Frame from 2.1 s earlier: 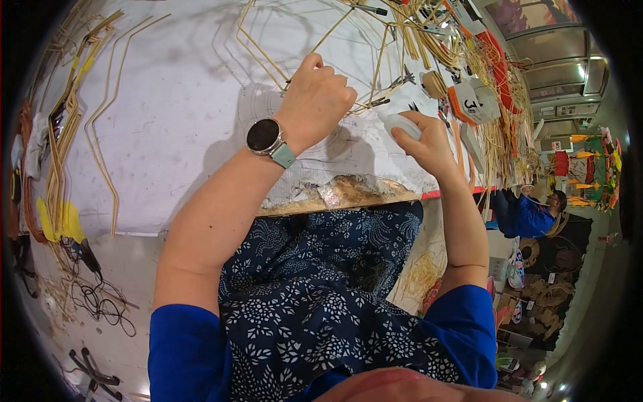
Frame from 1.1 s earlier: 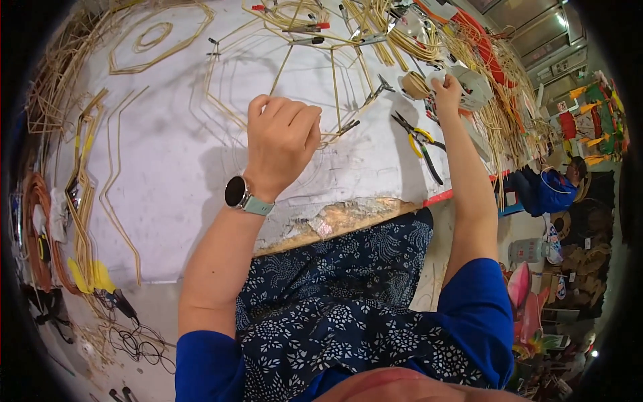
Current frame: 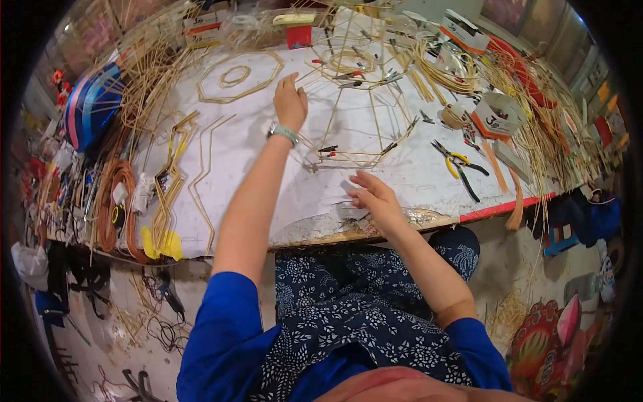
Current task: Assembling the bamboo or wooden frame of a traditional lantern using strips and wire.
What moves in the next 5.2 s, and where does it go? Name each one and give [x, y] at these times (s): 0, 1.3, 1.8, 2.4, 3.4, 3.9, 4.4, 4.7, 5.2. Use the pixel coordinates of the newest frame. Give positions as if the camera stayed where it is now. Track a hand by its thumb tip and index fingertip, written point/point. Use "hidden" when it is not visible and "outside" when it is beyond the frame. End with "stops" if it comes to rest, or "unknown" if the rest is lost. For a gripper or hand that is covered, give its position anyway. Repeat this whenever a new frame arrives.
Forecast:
bamboo lantern frame: [358, 100] [343, 111] [343, 110] [361, 105] stops
bent bamboo strip: [199, 175] [199, 175] [182, 176] [449, 178] [410, 50] [387, 8] [372, 65] [382, 70] [418, 95]
left hand: [299, 89]/[296, 77] [238, 153]/[237, 149] [194, 147]/[190, 152] [391, 207]/[387, 200] outside outside outside outside outside
right hand: [359, 189]/[357, 174] [423, 131]/[417, 127] [421, 128]/[416, 124] [495, 124]/[478, 98] unknown

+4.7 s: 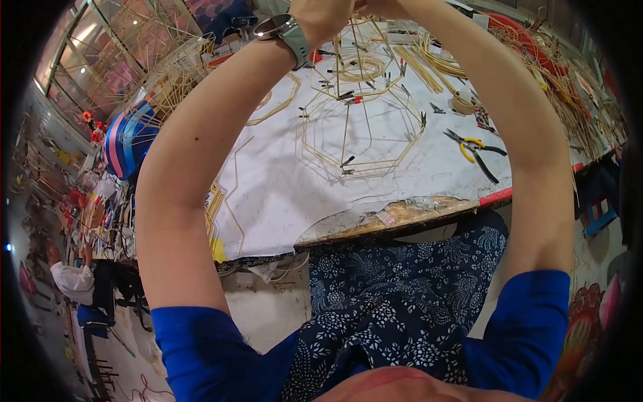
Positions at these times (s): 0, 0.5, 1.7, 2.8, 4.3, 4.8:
bent bamboo strip: [361, 72] [391, 87] [379, 112] [373, 113] [368, 101] [368, 102]
left hand: outside outside [364, 106]/[366, 103] [357, 95]/[363, 96] [352, 96]/[359, 99] [352, 96]/[358, 99]
right hand: [353, 11]/[345, 10] [394, 109]/[393, 102] [376, 120]/[371, 123] [373, 121]/[369, 123] [440, 119]/[441, 117] [439, 123]/[440, 119]

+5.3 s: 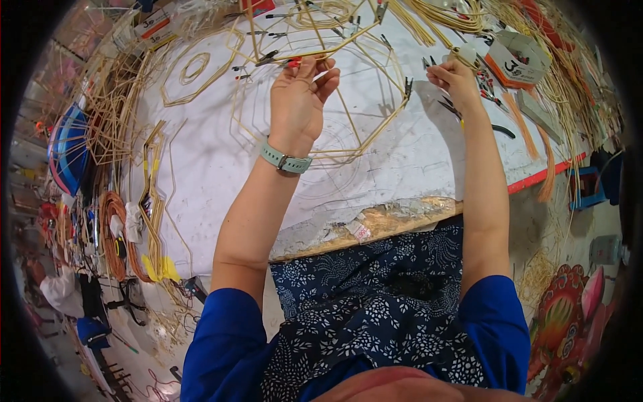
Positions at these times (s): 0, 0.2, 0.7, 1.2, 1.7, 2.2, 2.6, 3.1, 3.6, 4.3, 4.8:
bamboo lantern frame: [321, 66] [323, 66] [322, 65] [314, 64] [309, 63] [307, 62] [306, 65] [305, 66] [317, 64] [333, 60] [333, 60]
small black metal clip: [433, 63] [437, 63] [444, 58] [369, 63] [340, 60] [339, 58] [337, 59] [334, 59] [339, 61] stops
small black metal clip: [425, 63] [425, 63] [425, 63] [425, 63] [425, 63] [425, 63] [425, 63] [425, 63] [424, 65] [424, 66] [439, 49]
left hand: [306, 56]/[317, 58] [312, 57]/[322, 59] [310, 56]/[321, 58] [308, 57]/[318, 57] [310, 55]/[319, 57] [313, 54]/[319, 58] [310, 56]/[318, 59] [309, 57]/[317, 57] [303, 56]/[311, 60] [328, 97]/[318, 101] [320, 58]/[298, 14]
right hand: [434, 67]/[433, 66] [437, 66]/[434, 62] [439, 63]/[434, 62] [377, 71]/[375, 69] [351, 66]/[352, 65] [351, 64]/[346, 55] [351, 62]/[343, 55] [347, 63]/[340, 54] [421, 40]/[419, 34] [427, 66]/[426, 66] [438, 46]/[438, 45]

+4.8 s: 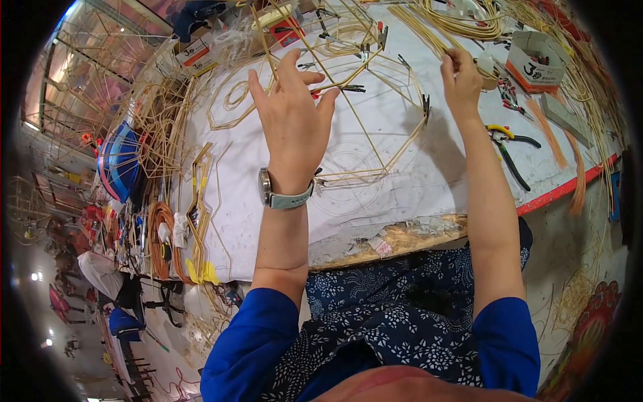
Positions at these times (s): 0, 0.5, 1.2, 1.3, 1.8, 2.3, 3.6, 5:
small black metal clip: [451, 62] [379, 92] [376, 97] [375, 98] [376, 97] [377, 88] hidden [359, 82]
left hand: [330, 90]/[304, 54] [332, 86]/[326, 65] [336, 88]/[332, 63] [335, 90]/[333, 65] [334, 87]/[333, 65] [338, 84]/[336, 64] stops
right hand: [450, 60]/[451, 58] [384, 96]/[379, 85] [381, 100]/[377, 90] [380, 101]/[376, 92] [381, 98]/[378, 90] [386, 97]/[376, 85] unknown

